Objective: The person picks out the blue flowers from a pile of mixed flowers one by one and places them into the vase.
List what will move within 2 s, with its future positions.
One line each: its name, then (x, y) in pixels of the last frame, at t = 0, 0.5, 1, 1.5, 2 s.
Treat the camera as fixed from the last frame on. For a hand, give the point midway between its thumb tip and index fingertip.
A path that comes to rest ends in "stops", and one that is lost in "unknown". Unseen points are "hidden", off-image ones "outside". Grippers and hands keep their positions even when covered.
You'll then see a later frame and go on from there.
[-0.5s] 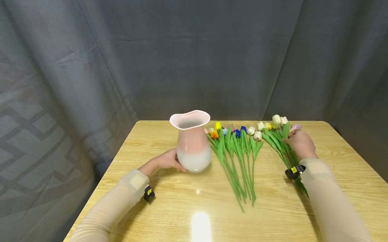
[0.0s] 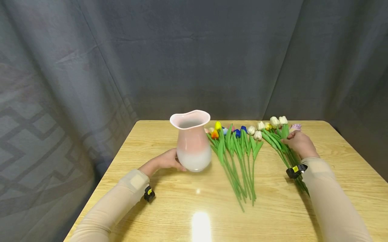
blue tulip: (247, 153) (247, 153) (247, 153) (248, 151) (249, 137)
right hand: (290, 141) (267, 133) (247, 146) (248, 145) (252, 129)

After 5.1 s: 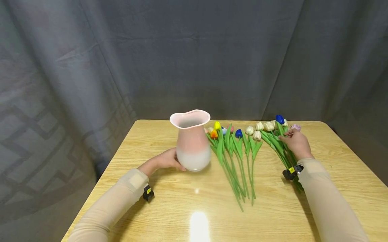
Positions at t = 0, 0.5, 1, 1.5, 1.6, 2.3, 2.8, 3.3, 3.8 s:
pale pink tulip: (253, 159) (253, 159) (253, 159) (254, 157) (254, 157) (263, 132) (300, 104) (299, 115) (292, 129)
right hand: (287, 137) (278, 131) (258, 150) (259, 150) (260, 148) (268, 124) (302, 95) (303, 105) (295, 119)

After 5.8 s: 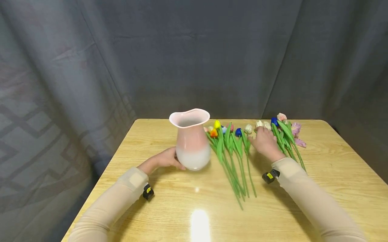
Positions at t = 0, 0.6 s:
right hand: (256, 133) (252, 143)

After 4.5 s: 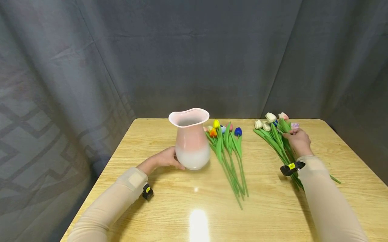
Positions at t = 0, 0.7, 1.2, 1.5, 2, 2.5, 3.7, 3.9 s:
pale pink tulip: (292, 136) (292, 136) (292, 136) (298, 139) (302, 141) stops
right hand: (292, 134) (291, 135) (288, 138) (287, 139) (287, 140) (294, 136) (287, 128) unknown

